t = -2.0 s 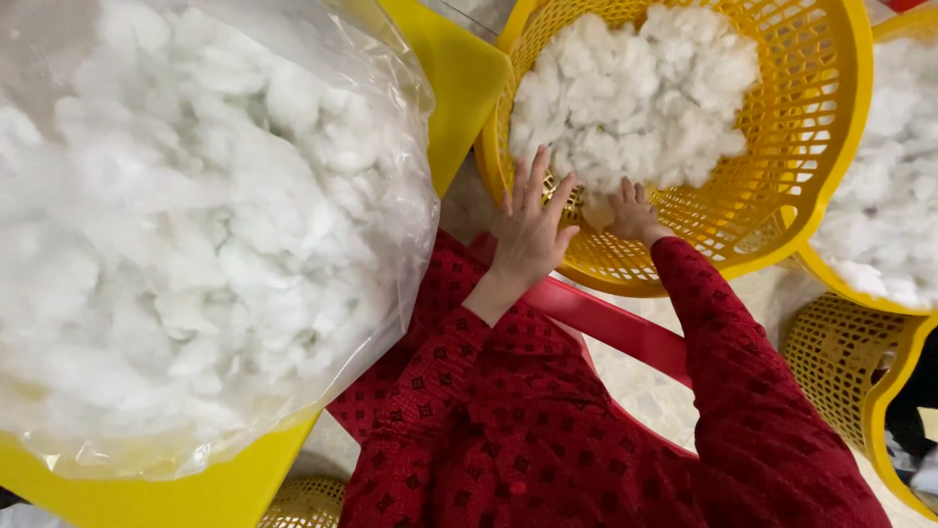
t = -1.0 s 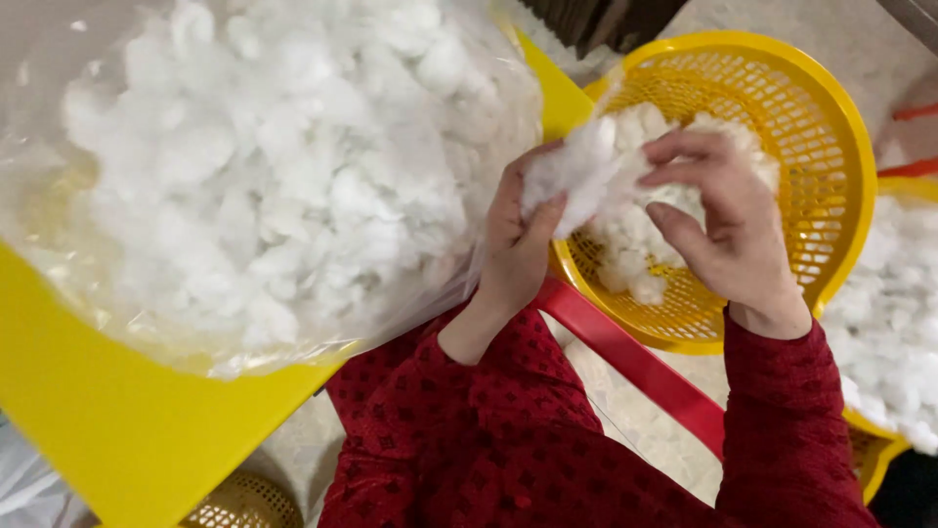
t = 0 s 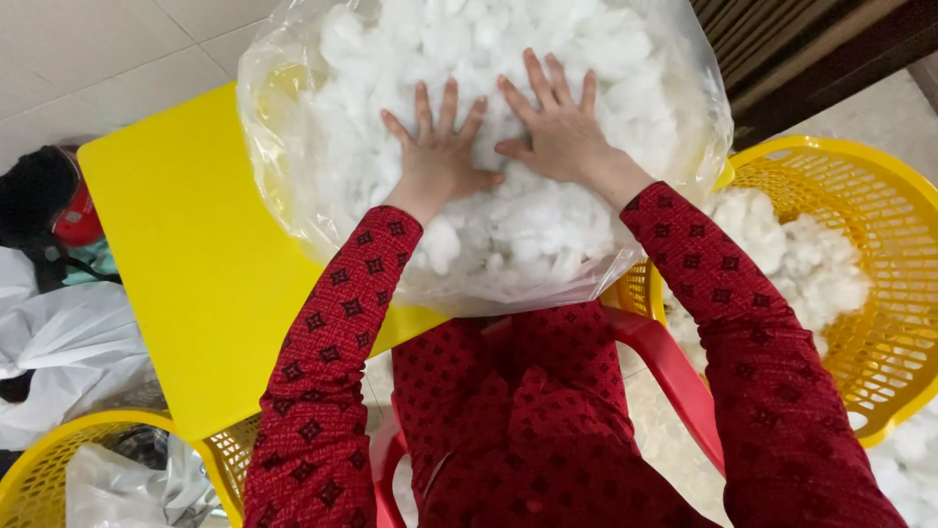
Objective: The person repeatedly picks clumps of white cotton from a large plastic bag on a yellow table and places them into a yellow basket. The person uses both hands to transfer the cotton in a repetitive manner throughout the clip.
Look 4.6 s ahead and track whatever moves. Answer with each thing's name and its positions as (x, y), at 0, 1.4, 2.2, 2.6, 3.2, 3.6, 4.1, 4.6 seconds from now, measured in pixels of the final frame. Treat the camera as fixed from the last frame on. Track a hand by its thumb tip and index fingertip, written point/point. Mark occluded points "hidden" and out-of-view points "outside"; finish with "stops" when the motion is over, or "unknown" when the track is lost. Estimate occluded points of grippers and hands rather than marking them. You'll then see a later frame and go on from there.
white cotton clump: hidden hidden (839, 304) (621, 229) hidden hidden hidden hidden
left hand: (499, 185)/(480, 99) (778, 335)/(799, 318) (806, 342)/(803, 234) (538, 253)/(569, 216) (514, 266)/(490, 177) (503, 237)/(502, 127) (464, 194)/(452, 82) (530, 170)/(540, 71)
right hand: (496, 150)/(500, 79) (692, 357)/(692, 347) (924, 312)/(884, 307) (691, 209)/(687, 198) (527, 235)/(529, 161) (530, 186)/(541, 88) (518, 136)/(533, 64) (689, 150)/(695, 96)

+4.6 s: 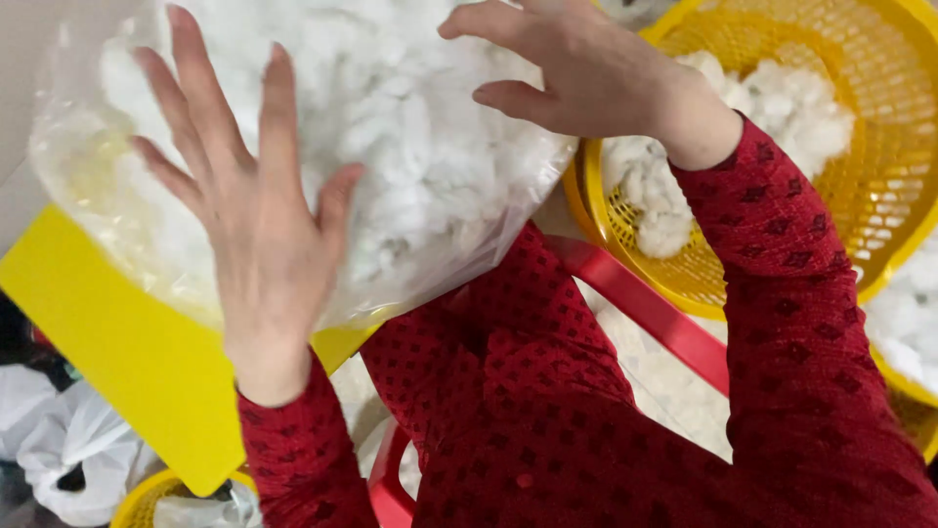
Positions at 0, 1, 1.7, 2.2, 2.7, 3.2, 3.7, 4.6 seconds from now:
white cotton clump: hidden (638, 217) (684, 204) hidden hidden hidden hidden hidden
white cotton clump: hidden hidden hidden hidden hidden hidden (654, 224) (683, 208)
left hand: (345, 185)/(281, 84) (630, 263)/(641, 209) (682, 204)/(694, 160) (291, 160)/(187, 81) (300, 190)/(223, 97) (601, 232)/(639, 200) (656, 248)/(671, 201) (689, 255)/(677, 178)
right hand: (499, 101)/(470, 44) (616, 237)/(620, 230) (698, 232)/(699, 190) (343, 130)/(316, 65) (331, 159)/(293, 77) (616, 159)/(592, 126) (617, 250)/(606, 223) (698, 206)/(694, 204)

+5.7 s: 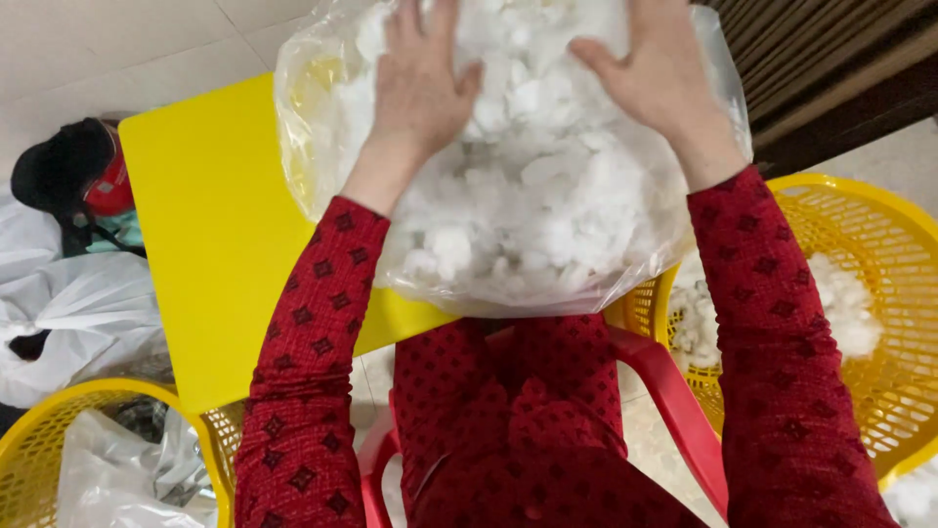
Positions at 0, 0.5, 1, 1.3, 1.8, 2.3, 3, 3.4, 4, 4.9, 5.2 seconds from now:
large white cotton clump: hidden hidden hidden hidden (807, 370) (816, 372) (872, 283) (549, 118) (779, 110) (594, 148) (634, 112)
left hand: (473, 90)/(458, 2) (514, 159)/(503, 89) (566, 145)/(589, 55) (768, 306)/(811, 267) (734, 368)/(784, 346) (739, 362)/(790, 338) (785, 292)/(818, 244) (372, 127)/(396, 83) (222, 40)/(206, 17) (551, 182)/(538, 98) (473, 109)/(495, 79)
right hand: (578, 60)/outside (524, 142)/(538, 87) (596, 177)/(625, 92) (742, 298)/(759, 262) (778, 380)/(794, 355) (792, 377)/(802, 377) (849, 301)/(919, 262) (681, 146)/(685, 135) (794, 146)/(785, 133) (614, 151)/(603, 164) (725, 116)/(714, 119)

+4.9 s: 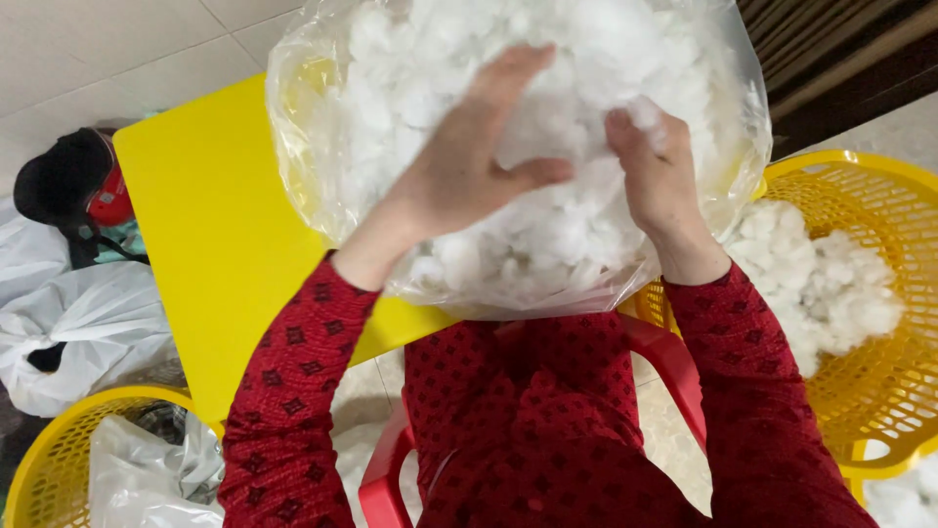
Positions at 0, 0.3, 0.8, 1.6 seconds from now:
large white cotton clump: (594, 117) (632, 75) hidden hidden
left hand: (545, 156)/(527, 68) (460, 84)/(481, 51) (533, 138)/(521, 56) (535, 160)/(550, 64)
right hand: (615, 120)/(604, 134) (735, 73)/(723, 76) (535, 132)/(546, 53) (578, 166)/(597, 64)

